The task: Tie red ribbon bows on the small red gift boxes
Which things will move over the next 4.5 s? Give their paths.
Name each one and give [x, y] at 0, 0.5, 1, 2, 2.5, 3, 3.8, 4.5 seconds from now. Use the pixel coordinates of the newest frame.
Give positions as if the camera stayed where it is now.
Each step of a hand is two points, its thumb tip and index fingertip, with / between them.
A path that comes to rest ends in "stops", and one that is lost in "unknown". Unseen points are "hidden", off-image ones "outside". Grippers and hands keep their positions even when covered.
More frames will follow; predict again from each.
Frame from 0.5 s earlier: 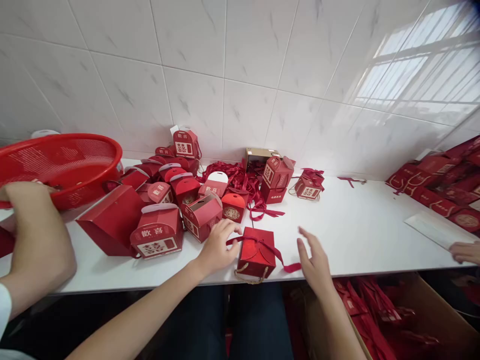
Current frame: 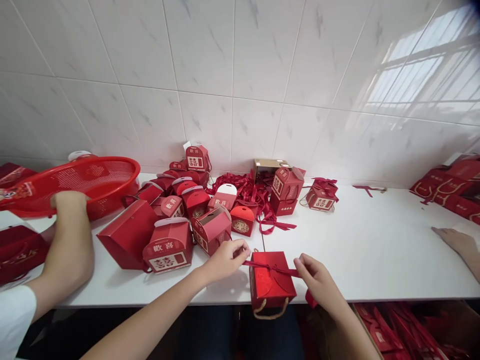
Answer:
red gift box with gold rope handles: [271, 280] [269, 288] [259, 283] [257, 277] [257, 272] [255, 271] [270, 279] [343, 222]
red satin ribbon: [271, 267] [272, 271] [265, 270] [262, 255] [259, 255] [256, 258] [270, 268] [350, 212]
left hand: [250, 253]/[248, 260] [255, 278]/[258, 290] [252, 272]/[264, 269] [256, 255]/[264, 258] [246, 250]/[251, 254] [246, 253]/[242, 266] [249, 244]/[256, 240] [282, 264]/[285, 267]
right hand: [295, 258]/[305, 274] [293, 268]/[295, 277] [262, 273]/[261, 283] [264, 263]/[262, 263] [269, 263]/[269, 264] [274, 257]/[275, 257] [283, 305]/[278, 257] [296, 264]/[281, 269]

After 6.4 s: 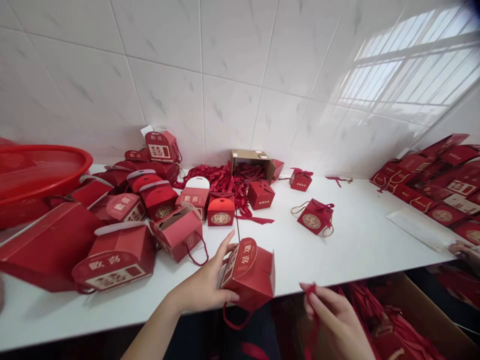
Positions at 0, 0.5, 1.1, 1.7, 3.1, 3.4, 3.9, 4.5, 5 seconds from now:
red gift box with cream lettering and red handles: [249, 274] [240, 280] [244, 291] [235, 289] [230, 296] [239, 294] stops
red satin ribbon: hidden [267, 329] [258, 310] [263, 293] [223, 271] [213, 275] [250, 273] [259, 267] [265, 268]
left hand: [243, 285]/[232, 224] [235, 274]/[246, 269] [245, 258]/[254, 261] [217, 264]/[211, 250] [215, 268]/[209, 282] [189, 281]/[181, 289] [217, 263]/[212, 273] [202, 247]/[210, 241] [203, 218]/[211, 208]

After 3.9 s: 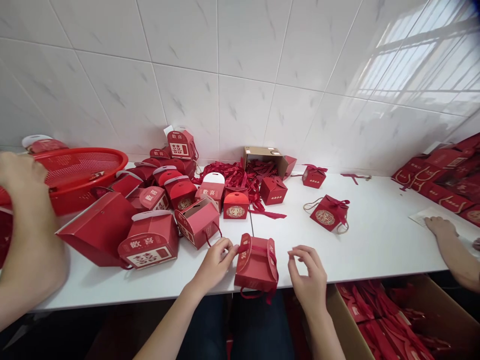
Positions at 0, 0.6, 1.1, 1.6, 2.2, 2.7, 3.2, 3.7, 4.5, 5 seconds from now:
red gift box with cream lettering and red handles: [256, 264] [256, 264] [256, 264] [256, 264] [256, 264] [256, 264] [256, 264] [258, 267] [262, 279] [259, 280]
red satin ribbon: [266, 256] [275, 251] [281, 246] [274, 217] [267, 215] [265, 220] [254, 251] [255, 254] [262, 261] [262, 259]
left hand: [236, 245]/[232, 254] [224, 229]/[230, 226] [228, 200]/[234, 193] [275, 222]/[265, 189] [273, 225]/[261, 190] [254, 222]/[265, 200] [211, 255]/[219, 251] [235, 242]/[231, 254] [248, 268]/[263, 271] [255, 262]/[265, 268]
right hand: [290, 260]/[287, 259] [305, 254]/[295, 253] [321, 217]/[313, 217] [287, 214]/[276, 228] [277, 227]/[267, 219] [288, 227]/[273, 221] [328, 260]/[327, 257] [276, 255]/[278, 245] [257, 267]/[255, 272] [265, 271]/[264, 272]

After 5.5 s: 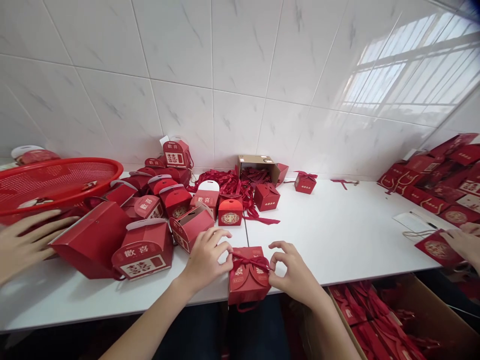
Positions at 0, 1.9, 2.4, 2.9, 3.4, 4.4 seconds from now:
red gift box with cream lettering and red handles: [248, 275] [339, 190] stops
shiny red gift box with gold emblem: [230, 212] [237, 208] [244, 228] [249, 264] [252, 266] [247, 270]
red satin ribbon: [249, 262] [341, 181] stops
red satin ribbon: hidden hidden [338, 277] [268, 253] [262, 256] [261, 272]
left hand: [227, 252]/[230, 254] [231, 204]/[240, 194] [247, 215]/[244, 213] [237, 261]/[248, 247] [248, 257]/[253, 256] [228, 261]/[227, 254]

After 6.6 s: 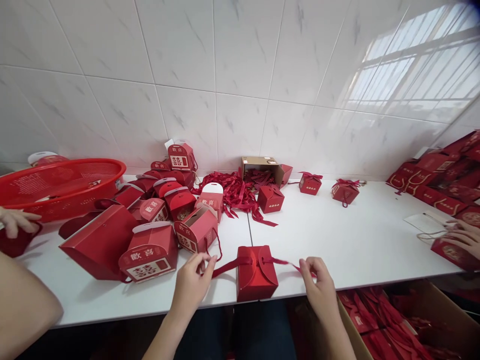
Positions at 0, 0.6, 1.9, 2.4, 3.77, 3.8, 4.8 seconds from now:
shiny red gift box with gold emblem: [256, 273] [256, 273] [256, 273] [256, 273] [251, 293] [251, 293] [254, 285]
red satin ribbon: [256, 261] [259, 256] [267, 229] [257, 260] [254, 272] stops
left hand: [218, 258]/[215, 266] [212, 225]/[222, 222] [255, 239]/[259, 232] [210, 274]/[207, 278] [243, 277]/[258, 269] [242, 277]/[258, 267] [238, 274]/[242, 281]
right hand: [302, 261]/[305, 273] [311, 239]/[303, 240] [291, 239]/[280, 228] [316, 266]/[315, 254] [250, 277]/[247, 279] [250, 277]/[247, 279] [276, 276]/[275, 277]

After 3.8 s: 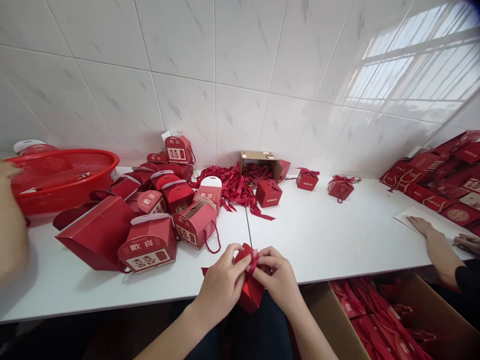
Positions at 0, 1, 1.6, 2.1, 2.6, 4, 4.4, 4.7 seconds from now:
shiny red gift box with gold emblem: [250, 282] [253, 275] [255, 273] [338, 198] stops
small red gift box with gold text: [269, 193] [269, 193] [269, 193] [269, 193] [269, 193] [269, 193] [275, 194] [279, 232]
red satin ribbon: [253, 262] [253, 265] [252, 260] [344, 190] stops
red satin ribbon: hidden hidden hidden [235, 214] [242, 251] [306, 281] [332, 305] [357, 328]
left hand: [241, 268]/[256, 258] [237, 265]/[241, 271] [233, 227]/[238, 222] [245, 229]/[243, 228] [241, 282]/[246, 272] [243, 221]/[244, 212] [275, 199]/[268, 183] [268, 238]/[273, 214]
right hand: [249, 267]/[246, 269] [274, 266]/[273, 267] [263, 294]/[255, 252] [281, 248]/[280, 241] [258, 253]/[249, 249] [398, 267]/[400, 262] [474, 215]/[446, 215] [390, 229]/[377, 233]

